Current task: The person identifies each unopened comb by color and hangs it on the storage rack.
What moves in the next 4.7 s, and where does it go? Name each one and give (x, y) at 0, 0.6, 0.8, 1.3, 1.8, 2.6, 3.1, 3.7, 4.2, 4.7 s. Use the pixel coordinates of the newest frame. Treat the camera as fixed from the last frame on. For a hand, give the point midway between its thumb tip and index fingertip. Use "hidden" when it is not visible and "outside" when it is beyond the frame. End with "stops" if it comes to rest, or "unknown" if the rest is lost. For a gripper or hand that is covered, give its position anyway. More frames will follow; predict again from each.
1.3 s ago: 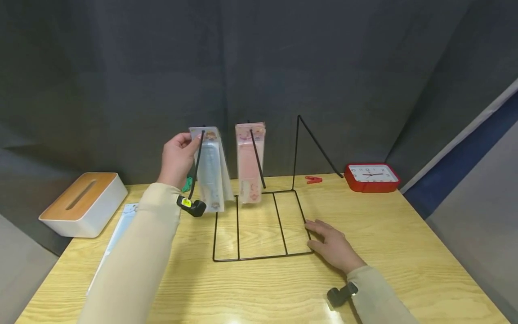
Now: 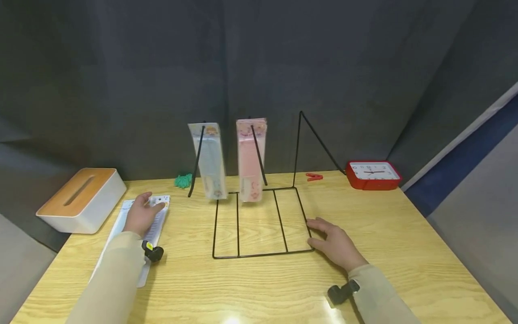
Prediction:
packaged lavender-blue wide-tooth comb: (152, 234) (159, 249) (156, 254) (163, 263) (185, 254) (200, 226) (212, 174) (210, 168) stops
packaged light blue fine-tooth comb: (113, 235) (113, 235) (113, 235) (113, 235) (113, 235) (113, 235) (113, 235) (113, 235) (113, 235) (139, 234)
left hand: (168, 196) (180, 208) (178, 206) (175, 203) (181, 205) (196, 171) (205, 133) (169, 165) (140, 196) (156, 208)

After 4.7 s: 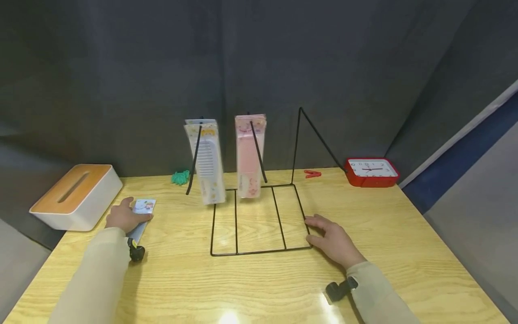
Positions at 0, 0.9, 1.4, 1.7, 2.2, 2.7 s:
packaged light blue fine-tooth comb: (136, 234) (143, 276) (156, 309) (173, 291) (188, 280) (211, 196)
left hand: (152, 206) (161, 206) (179, 218) (190, 207) (196, 190) (204, 148)

